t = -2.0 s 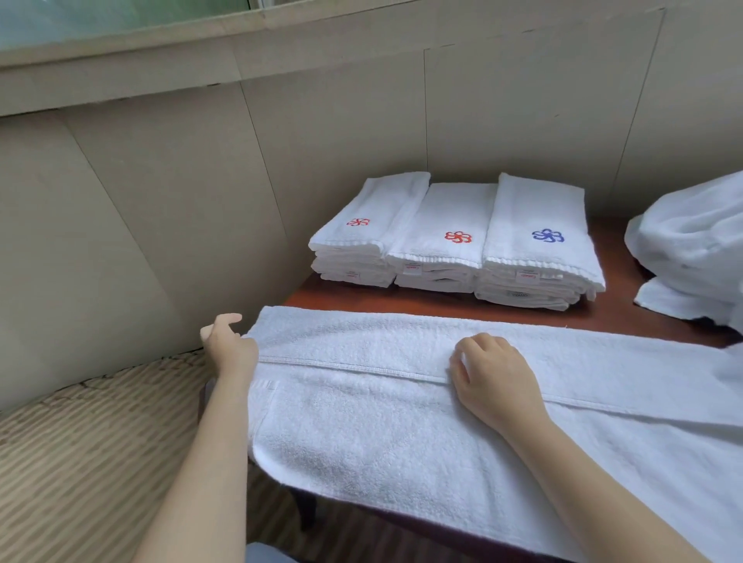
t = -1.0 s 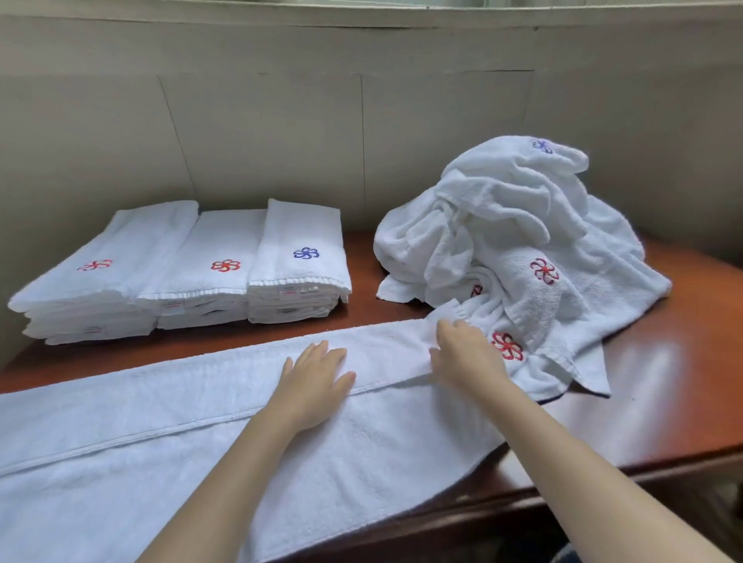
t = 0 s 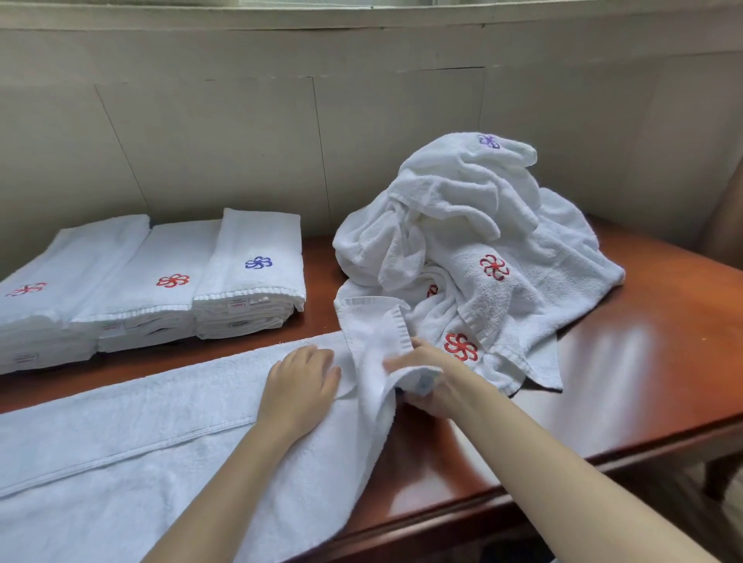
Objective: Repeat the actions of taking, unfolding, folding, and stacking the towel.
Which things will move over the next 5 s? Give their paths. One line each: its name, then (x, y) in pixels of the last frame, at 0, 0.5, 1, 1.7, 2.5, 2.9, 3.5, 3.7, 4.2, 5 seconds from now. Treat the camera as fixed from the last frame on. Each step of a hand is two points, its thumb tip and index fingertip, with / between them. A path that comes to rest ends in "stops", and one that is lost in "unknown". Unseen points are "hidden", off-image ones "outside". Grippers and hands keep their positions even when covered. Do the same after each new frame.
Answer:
white towel with blue pinwheel logo: (186, 453) (203, 449) (187, 463) (225, 466) (211, 459) (214, 470) (203, 412) (204, 408) (214, 405) (141, 425)
left hand: (334, 361)/(332, 352) (379, 390)/(419, 363) (350, 381)/(354, 354) (149, 442)/(180, 410) outside outside outside outside outside (89, 397)/(93, 399)
right hand: (380, 368)/(378, 347) (474, 351)/(473, 361) (435, 352)/(434, 340) (266, 394)/(268, 370) (241, 447)/(223, 444) outside (218, 369)/(225, 372) (224, 373)/(241, 381) (224, 371)/(246, 370) (388, 332)/(383, 332)

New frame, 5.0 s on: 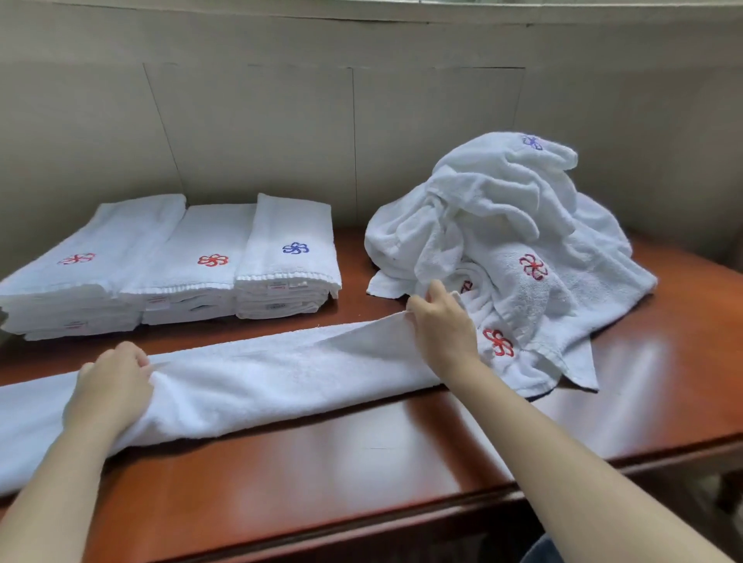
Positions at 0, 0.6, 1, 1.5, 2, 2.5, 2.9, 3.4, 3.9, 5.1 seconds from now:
white towel with blue pinwheel logo: (192, 395) (197, 392) (249, 381) (261, 380) (253, 382) (256, 382) (258, 382) (285, 377) (320, 363) (295, 374)
left hand: (139, 365)/(141, 367) (131, 360)/(136, 360) (174, 372)/(169, 352) (71, 386)/(67, 368) outside outside (7, 352)/outside (222, 337)/(231, 325) (230, 346)/(205, 339) (194, 370)/(175, 373)
right hand: (426, 323)/(423, 323) (424, 335)/(426, 320) (333, 346)/(335, 330) (289, 389)/(281, 356) (248, 399)/(250, 371) (249, 404)/(238, 381) (264, 383)/(249, 382) (337, 335)/(333, 342) (405, 315)/(401, 312) (415, 359)/(398, 328)

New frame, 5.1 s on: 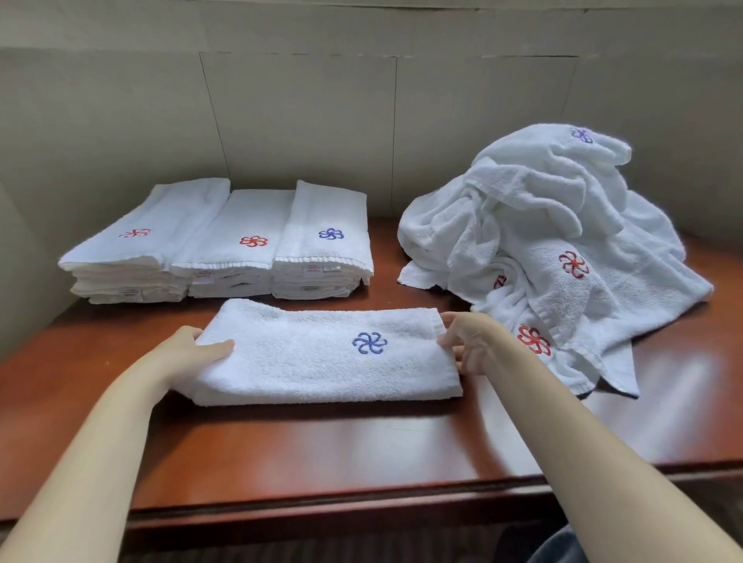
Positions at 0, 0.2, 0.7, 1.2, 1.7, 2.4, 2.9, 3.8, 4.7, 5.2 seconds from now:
white towel with blue pinwheel logo: (325, 354) (329, 354) (328, 354) (321, 356) (281, 404) (257, 349) (223, 186) (251, 228) (246, 210) (246, 210)
left hand: (233, 342)/(215, 344) (238, 341)/(219, 345) (239, 346)/(218, 361) (226, 349)/(218, 353) (213, 345)/(206, 344) (214, 243)/(213, 209) (178, 101)/(180, 88) (232, 201)/(227, 199) (197, 252)/(193, 258) (365, 232)/(368, 241)
right hand: (442, 349)/(427, 317) (457, 352)/(439, 320) (427, 328)/(426, 294) (369, 333)/(380, 323) (316, 377)/(356, 393) (298, 231)/(292, 228) (255, 100)/(249, 100) (276, 205)/(275, 202) (315, 302)/(308, 282) (528, 251)/(526, 245)

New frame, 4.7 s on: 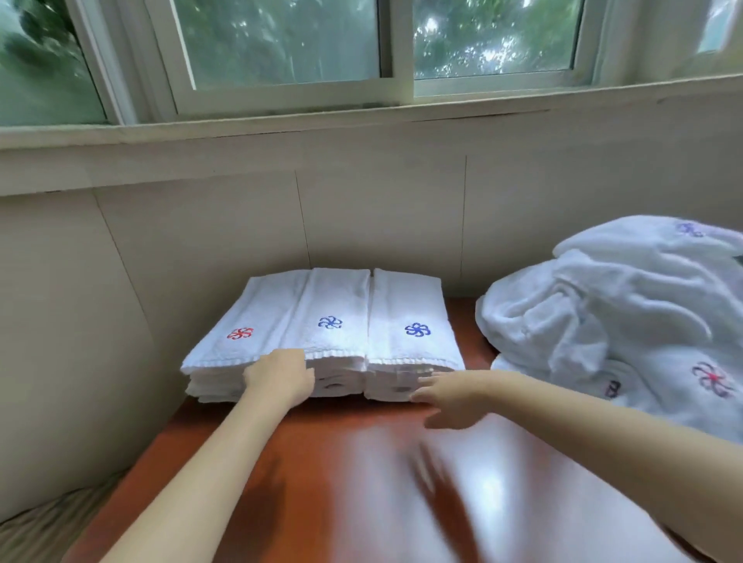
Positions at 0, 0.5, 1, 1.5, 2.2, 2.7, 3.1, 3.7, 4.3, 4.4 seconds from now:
white towel with purple flower logo: (656, 261) (656, 261) (675, 267) (650, 280) (605, 376) (457, 465) (383, 509) outside outside outside
left hand: (305, 363)/(298, 367) (472, 348)/(472, 354) (636, 298)/(623, 310) (580, 309)/(566, 304) (522, 223)/(529, 203) unknown
right hand: (419, 417)/(405, 389) (660, 371)/(650, 358) (678, 313)/(676, 294) (625, 358)/(628, 366) (627, 350)/(620, 271) (423, 433)/(406, 390) (473, 517)/(473, 479) (514, 548)/outside (508, 459)/(513, 450) (512, 429)/(529, 431)

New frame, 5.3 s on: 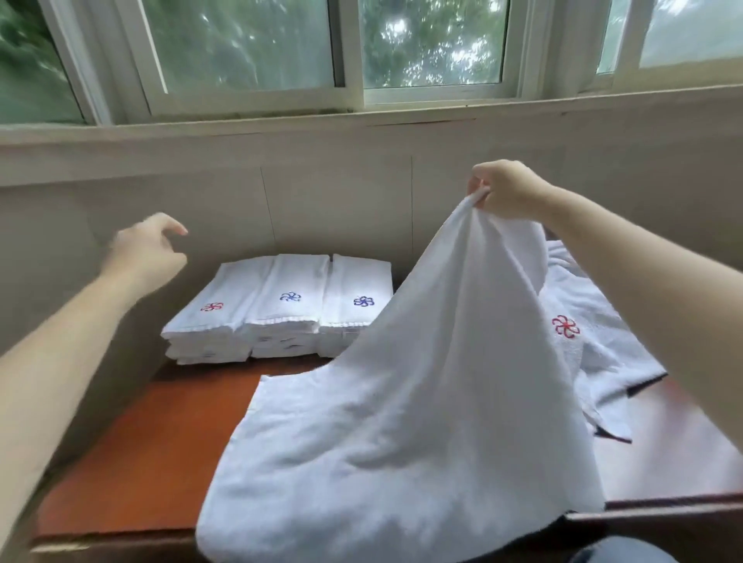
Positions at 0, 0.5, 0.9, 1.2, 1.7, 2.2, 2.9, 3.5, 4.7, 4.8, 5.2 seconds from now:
white towel with purple flower logo: (435, 406) (455, 404) (425, 384) (380, 243) (369, 373) (380, 429) (349, 467) (352, 458) (349, 453) (348, 462) (361, 469)
left hand: (167, 259)/(180, 236) (399, 379)/(401, 356) (353, 332)/(351, 341) (253, 128)/(255, 124) (267, 427)/(233, 439) (268, 432)/(262, 445) (208, 472)/(212, 480) (255, 384)/(274, 358) (159, 390)/(156, 385) (148, 404)/(151, 396) (169, 467)/(164, 456)
right hand: (485, 192)/(472, 194) (506, 164)/(505, 154) (489, 161)/(486, 153) (536, 86)/(533, 91) (487, 409)/(494, 412) (483, 416)/(489, 432) (410, 404)/(413, 385) (442, 352)/(430, 340) (494, 342)/(503, 332) (497, 359)/(503, 341) (512, 399)/(504, 396)

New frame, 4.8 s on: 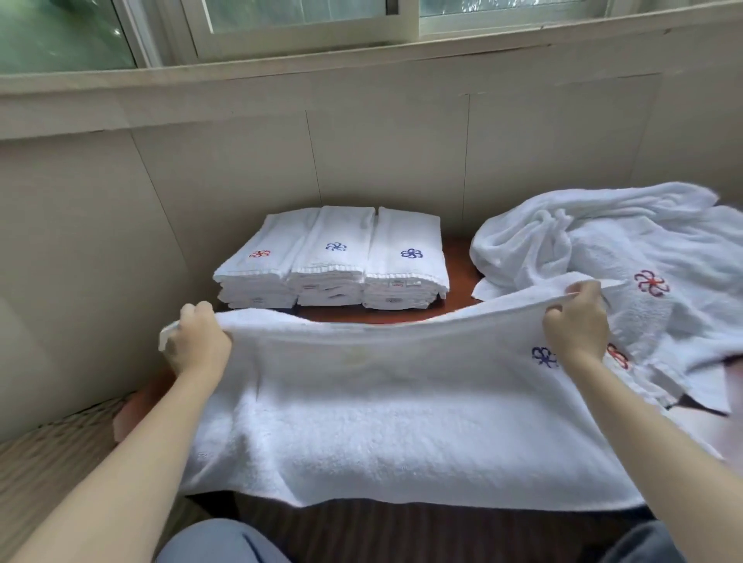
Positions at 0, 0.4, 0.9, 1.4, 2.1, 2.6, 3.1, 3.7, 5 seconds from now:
white towel with purple flower logo: (395, 406) (407, 415) (404, 417) (392, 413) (386, 395) (381, 400) (378, 397) (365, 401) (420, 388)
left hand: (203, 336)/(206, 328) (224, 395)/(219, 385) (215, 383)/(220, 385) (196, 356)/(179, 365) (184, 342)/(176, 328) (193, 355)/(181, 355) (178, 353)/(158, 373) (276, 330)/(279, 321) (566, 309)/(568, 297)
right hand: (564, 314)/(572, 294) (578, 358)/(568, 355) (539, 352)/(527, 353) (371, 351)/(373, 332) (391, 325)/(390, 319) (367, 344)/(369, 325) (377, 342)/(377, 337) (430, 371)/(424, 353) (598, 320)/(598, 324)

